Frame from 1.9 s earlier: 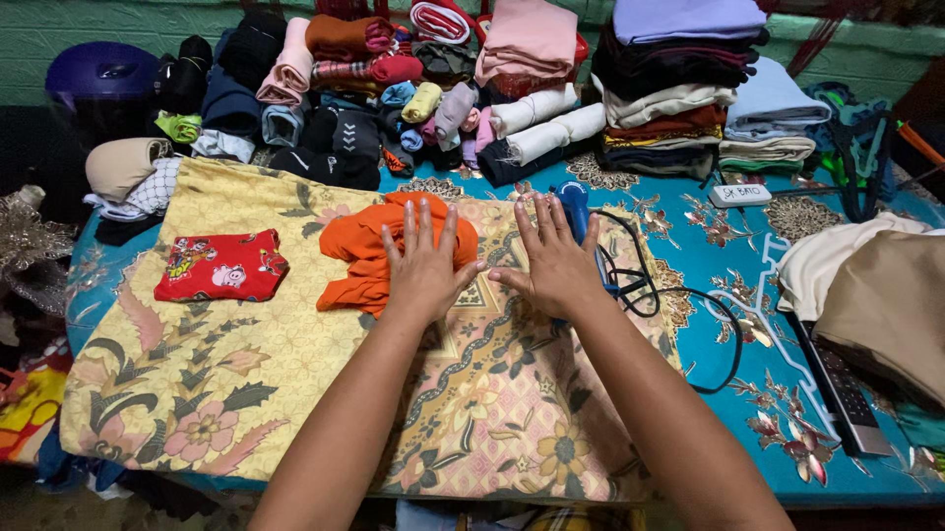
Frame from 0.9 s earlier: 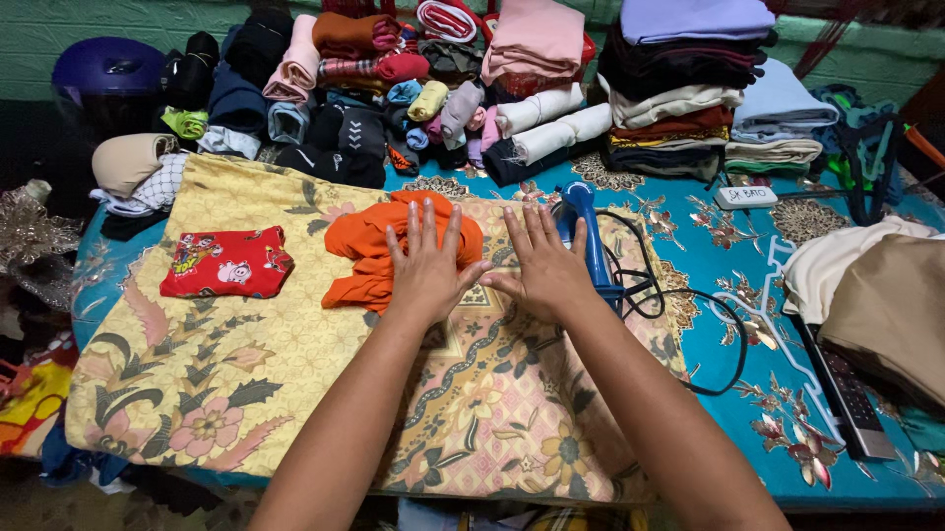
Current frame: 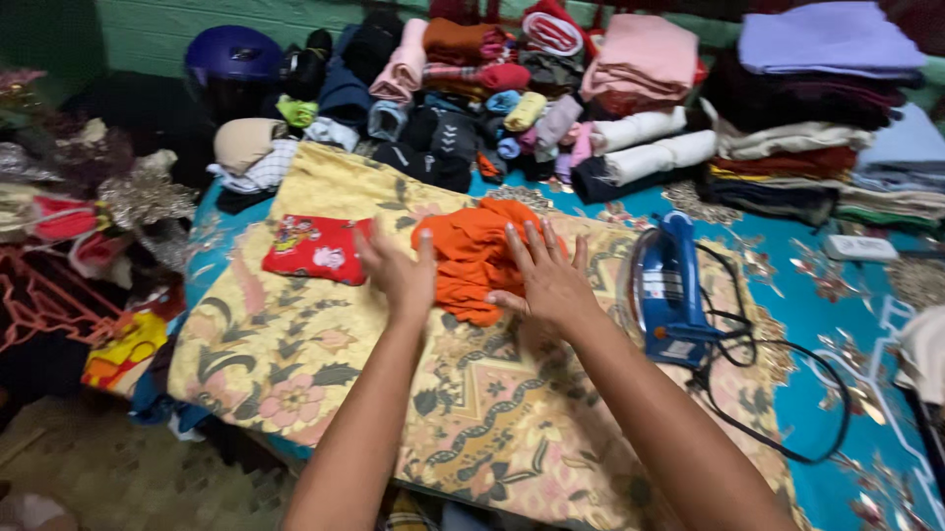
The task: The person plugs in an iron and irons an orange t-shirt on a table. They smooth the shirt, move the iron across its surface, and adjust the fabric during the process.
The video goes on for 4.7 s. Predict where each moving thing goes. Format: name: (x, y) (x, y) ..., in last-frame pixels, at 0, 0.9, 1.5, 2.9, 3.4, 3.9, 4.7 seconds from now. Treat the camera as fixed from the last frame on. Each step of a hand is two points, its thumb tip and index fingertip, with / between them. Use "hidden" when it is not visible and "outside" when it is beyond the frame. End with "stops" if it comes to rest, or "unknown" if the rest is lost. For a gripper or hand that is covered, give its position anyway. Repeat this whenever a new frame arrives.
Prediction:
folded red cartoon-print garment: (316, 248) (359, 200) (394, 144) (403, 138) stops
black power cord with plug: (746, 351) (746, 351) (746, 351) (719, 343) (765, 338) (764, 312) (887, 309)
left hand: (428, 232)/(371, 215) (375, 220)/(369, 218) (412, 176)/(398, 168) (698, 277)/(699, 267) (720, 273)/(724, 262) (722, 267)/(723, 259) (833, 287)/(805, 254)
right hand: (486, 299)/(513, 226) (441, 258)/(467, 191) (469, 237)/(497, 177) (735, 355)/(729, 345) (782, 351)/(798, 357) (766, 321)/(776, 328) (896, 317)/(906, 311)

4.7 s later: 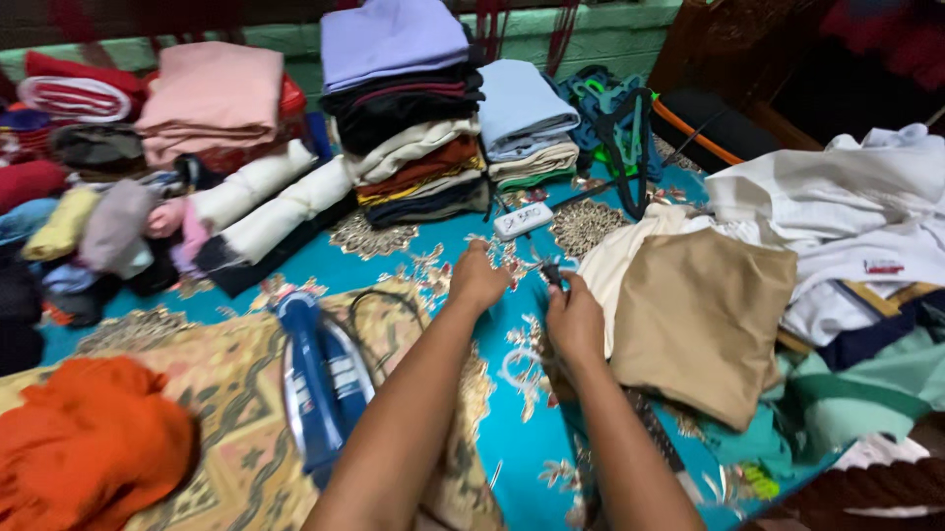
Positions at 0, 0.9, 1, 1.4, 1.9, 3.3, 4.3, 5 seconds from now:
white power strip: (523, 220) (536, 223) (540, 233) (557, 264) stops
black power cord with plug: (554, 276) (552, 242) (555, 243) (545, 256) (508, 249) (531, 269) (573, 275) (504, 282)
left hand: (510, 272)/(481, 247) (526, 245)/(512, 230) (517, 234)/(505, 234) (495, 242)/(474, 220) (490, 241)/(483, 237) (476, 287)/(462, 254) (519, 295)/(503, 272) (523, 295)/(488, 254)
right hand: (554, 290)/(562, 277) (551, 254)/(559, 247) (556, 251)/(562, 246) (551, 262)/(553, 261) (513, 260)/(518, 255) (538, 280)/(544, 273) (577, 288)/(584, 272) (517, 296)/(519, 275)

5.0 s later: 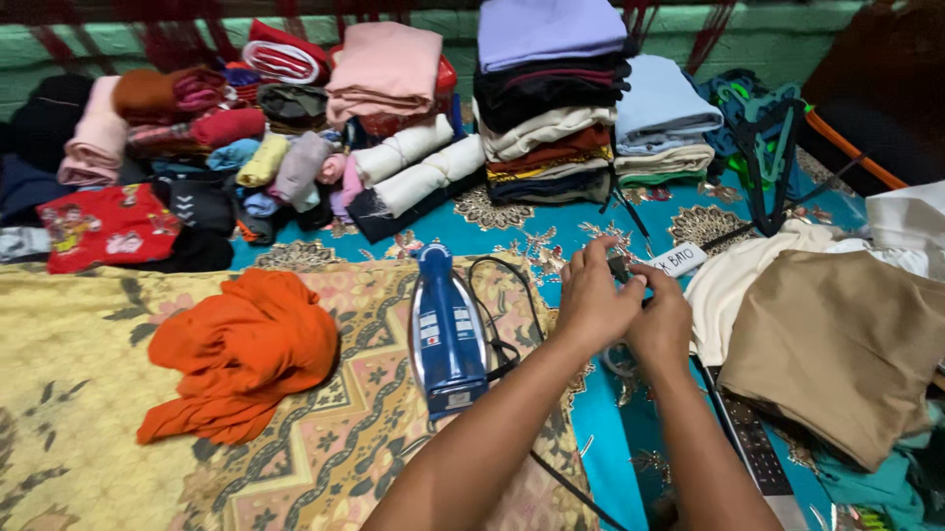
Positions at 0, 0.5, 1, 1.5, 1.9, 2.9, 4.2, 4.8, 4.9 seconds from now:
orange t-shirt: (244, 353) (244, 353) (254, 344) (268, 329) (183, 383) (195, 380) stops
black power cord with plug: (620, 268) (504, 319) (519, 344) (519, 344) (519, 344) (519, 344) (631, 283) (706, 287) (711, 285)
left hand: (639, 283)/(609, 239) (457, 307)/(443, 281) (333, 348)/(311, 319) (166, 335)/(128, 316) (242, 324)/(205, 296) (487, 320)/(481, 298) (616, 284)/(615, 256) (656, 302)/(638, 263) (664, 296)/(648, 256)
right hand: (631, 284)/(636, 265) (534, 320)/(528, 302) (399, 326)/(395, 316) (340, 347)/(340, 333) (336, 350)/(337, 330) (545, 314)/(545, 301) (622, 288)/(631, 284) (698, 303)/(708, 298) (704, 303)/(712, 297)

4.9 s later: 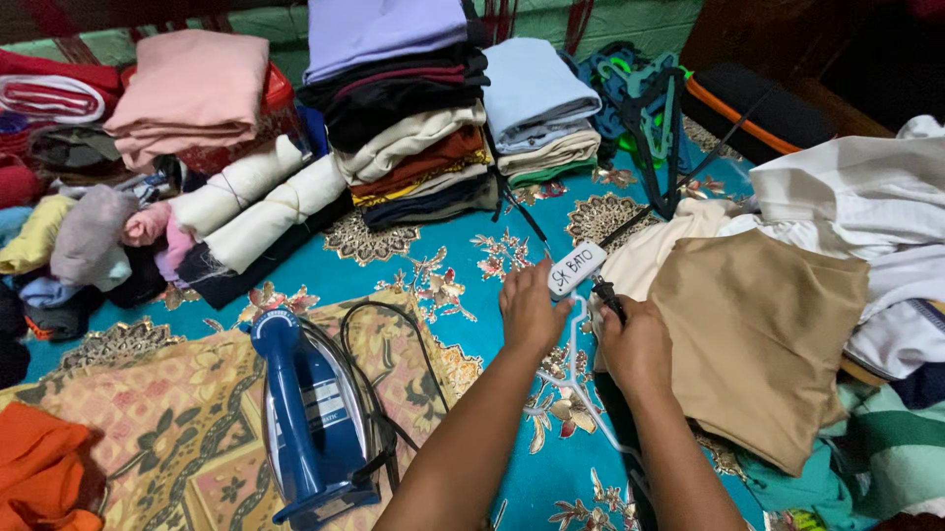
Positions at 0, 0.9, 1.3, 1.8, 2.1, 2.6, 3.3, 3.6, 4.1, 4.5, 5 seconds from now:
white power strip: (576, 267) (534, 294) stops
black power cord with plug: (607, 295) (551, 291) (529, 286) (517, 288) (511, 293) (524, 310) (524, 310) (524, 310) (524, 310) (438, 386) (435, 386)
left hand: (569, 304)/(548, 263) (503, 308)/(488, 294) (472, 281)/(456, 270) (410, 301)/(411, 287) (380, 300)/(387, 275) (272, 324)/(302, 293) (239, 332)/(334, 282) (255, 329)/(377, 280) (221, 360)/(261, 329) (183, 397)/(216, 369) (266, 392)/(293, 372)
right hand: (606, 310)/(615, 300) (569, 297)/(563, 284) (556, 289)/(556, 287) (543, 277)/(545, 274) (535, 288)/(543, 277) (512, 286)/(518, 259) (599, 303)/(635, 282) (633, 310)/(666, 291) (370, 342)/(393, 307) (419, 332)/(419, 319) (455, 357)/(441, 356)

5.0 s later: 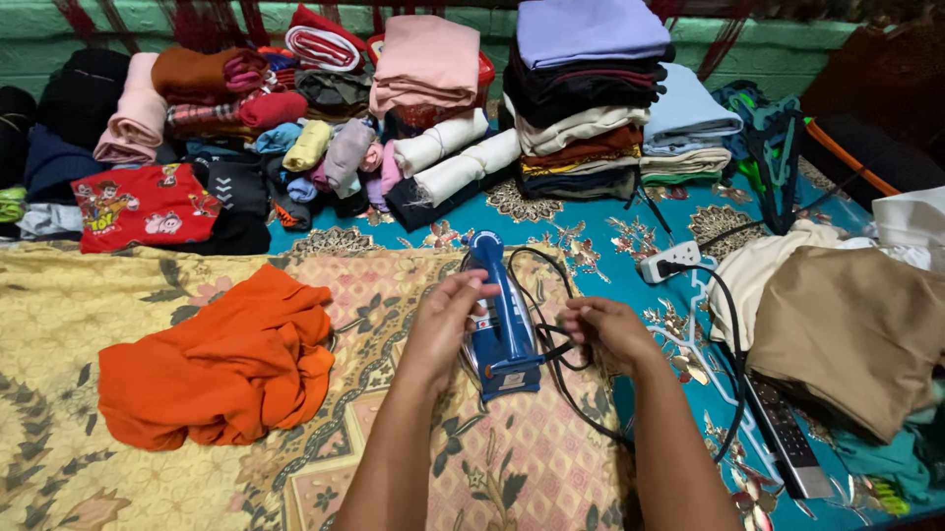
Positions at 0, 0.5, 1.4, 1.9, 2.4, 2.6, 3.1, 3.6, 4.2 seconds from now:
blue clothes iron: (499, 316) (499, 316) (499, 316) (499, 316) (494, 319) (490, 322) (557, 327) (562, 305) (541, 338)
black power cord with plug: (569, 324) (574, 321) (666, 347) (646, 353) stops
left hand: (476, 283)/(488, 276) (497, 286)/(509, 279) (509, 291)/(517, 280) (469, 301)/(473, 285) (421, 309)/(427, 293) (429, 309)/(435, 294) (449, 314)/(456, 299) (387, 326)/(376, 311) (266, 353)/(245, 342)
right hand: (584, 306)/(568, 306) (563, 278)/(556, 267) (713, 319)/(752, 307) (643, 284)/(678, 259) (497, 300)/(509, 251) (499, 305)/(505, 258) (572, 313)/(585, 270) (576, 295)/(590, 246) (477, 313)/(496, 265)

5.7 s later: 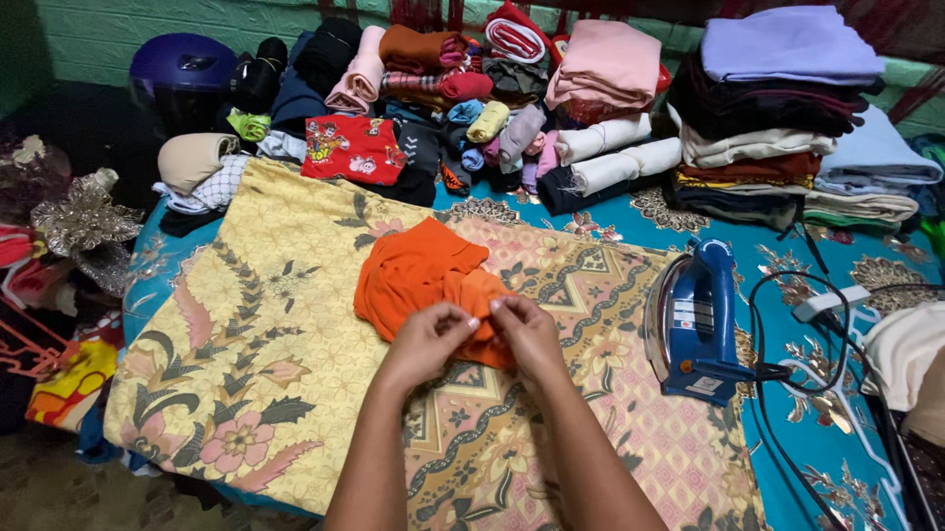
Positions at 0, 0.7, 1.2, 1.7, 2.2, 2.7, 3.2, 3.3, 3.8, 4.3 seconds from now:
orange t-shirt: (428, 288) (444, 296) (444, 302) (470, 298) (459, 306) (460, 303) (477, 306) (475, 298) (439, 285) (452, 262)
left hand: (472, 323)/(470, 327) (450, 364)/(441, 354) (455, 333)/(421, 332) (398, 285)/(388, 282) (421, 300)/(397, 288) (400, 288)/(374, 273) (366, 268)/(363, 260) (311, 226)/(307, 215) (364, 291)/(326, 273) (377, 312)/(358, 297)
right hand: (498, 307)/(494, 304) (521, 342)/(517, 340) (517, 341)/(510, 326) (549, 335)/(551, 307) (525, 339)/(557, 308) (523, 346)/(524, 346) (621, 290)/(620, 273) (650, 260)/(664, 237) (505, 361)/(522, 320) (627, 236)/(628, 229)

